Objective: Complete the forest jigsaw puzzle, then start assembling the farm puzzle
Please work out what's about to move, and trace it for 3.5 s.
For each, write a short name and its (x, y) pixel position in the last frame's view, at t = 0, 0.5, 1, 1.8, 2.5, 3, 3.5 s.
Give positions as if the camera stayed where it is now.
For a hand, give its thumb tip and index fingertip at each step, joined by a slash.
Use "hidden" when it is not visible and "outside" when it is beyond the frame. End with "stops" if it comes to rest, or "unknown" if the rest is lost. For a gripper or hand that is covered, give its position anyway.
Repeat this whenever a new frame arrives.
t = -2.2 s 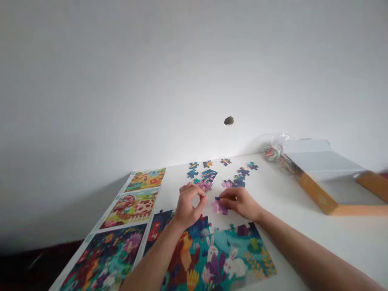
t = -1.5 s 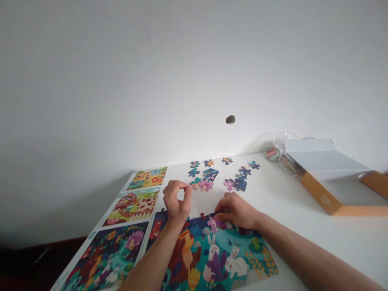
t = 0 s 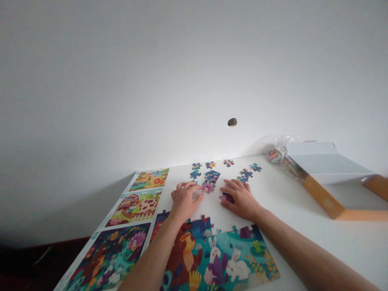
purple and pink puzzle piece: (226, 198) hidden hidden (234, 201) stops
navy puzzle piece with teal leaves: (247, 174) (247, 174) (247, 174) (251, 173) (185, 217) (182, 222) (182, 222)
pink petal puzzle piece: (207, 187) (199, 190) (198, 190) stops
left hand: (201, 194)/(201, 189) (200, 194)/(198, 195) (208, 202)/(212, 188) (182, 185)/(183, 181) (174, 186)/(176, 183) stops
right hand: (223, 200)/(220, 189) (230, 197)/(222, 190) (227, 199)/(217, 194) (252, 177)/(253, 177) (191, 221)/(188, 212) (193, 219)/(186, 215) (194, 219)/(185, 217)

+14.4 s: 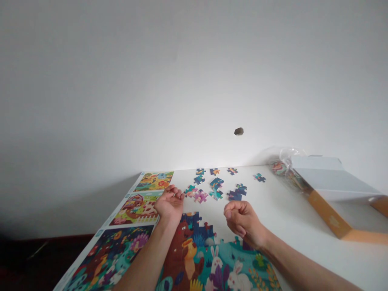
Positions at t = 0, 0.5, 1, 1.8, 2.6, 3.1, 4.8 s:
dark blue puzzle piece: (235, 196) (235, 196) (235, 196) (232, 199) (225, 208) (228, 200) (227, 203)
left hand: (173, 193)/(171, 188) (173, 193)/(172, 188) (175, 192)/(174, 187) (181, 191)/(182, 186) (200, 198)/(197, 191) (194, 196)/(193, 190) (190, 195)/(191, 192)
right hand: (226, 213)/(226, 218) (247, 184)/(253, 199) (235, 202)/(235, 192) (234, 192)/(233, 196) (225, 213)/(223, 194) (237, 203)/(229, 196) unknown

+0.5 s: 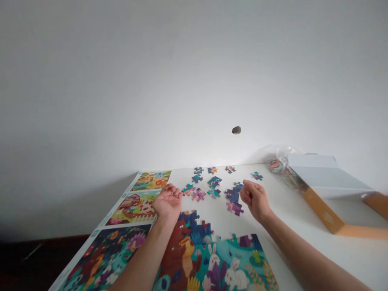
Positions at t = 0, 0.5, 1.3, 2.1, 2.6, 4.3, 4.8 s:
dark blue puzzle piece: (232, 196) (232, 195) (229, 197) (222, 206) (225, 198) stops
left hand: (170, 192)/(169, 187) (172, 191)/(171, 186) (178, 190)/(179, 185) (197, 197)/(195, 190) (191, 195)/(190, 189) (187, 194)/(188, 191) (187, 194)/(188, 191)
right hand: (243, 183)/(250, 197) (232, 200)/(233, 190) (231, 190)/(231, 194) (222, 211)/(220, 192) (234, 202)/(226, 194) unknown

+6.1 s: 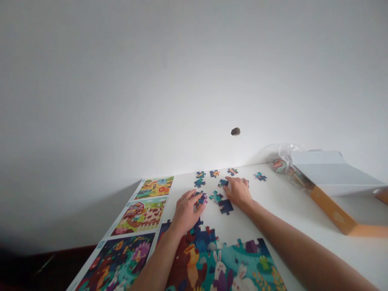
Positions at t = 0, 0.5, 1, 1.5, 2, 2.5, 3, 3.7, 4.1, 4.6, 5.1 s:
teal patterned puzzle piece: (260, 176) (260, 176) (260, 176) (260, 176) (246, 174) (237, 177) stops
blue patterned puzzle piece: (201, 198) (197, 199) (186, 190) (190, 188) stops
left hand: (202, 205)/(202, 194) (199, 204)/(197, 192) (181, 192)/(182, 190) (184, 197)/(186, 190) (198, 202)/(202, 197) (202, 204)/(204, 196) (213, 216)/(221, 207) (178, 194)/(176, 192) (171, 199)/(170, 197) (177, 199)/(174, 195) (206, 208)/(212, 199)
right hand: (227, 186)/(226, 177) (240, 178)/(239, 179) (236, 185)/(232, 183) (233, 184)/(231, 183) (235, 181)/(232, 174) (252, 179)/(246, 171) (236, 183)/(236, 174) (235, 184)/(232, 176) (227, 203)/(220, 190) (224, 202)/(229, 205) (223, 209)/(215, 195)

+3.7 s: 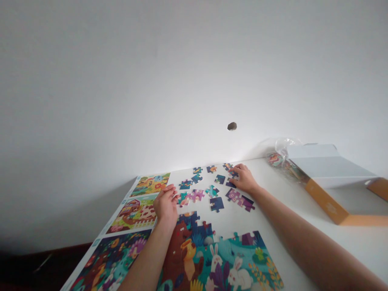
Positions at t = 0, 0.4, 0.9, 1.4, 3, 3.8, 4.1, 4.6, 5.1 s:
dark blue puzzle piece: (216, 204) (216, 204) (219, 204) (220, 202) (224, 202) stops
left hand: (173, 191)/(172, 188) (167, 196)/(166, 193) (173, 196)/(170, 192) (202, 203)/(208, 194) (188, 197)/(192, 191) (189, 197)/(193, 193) stops
right hand: (232, 179)/(229, 171) (224, 198)/(217, 186) (220, 197)/(225, 200) (220, 204)/(212, 190) unknown

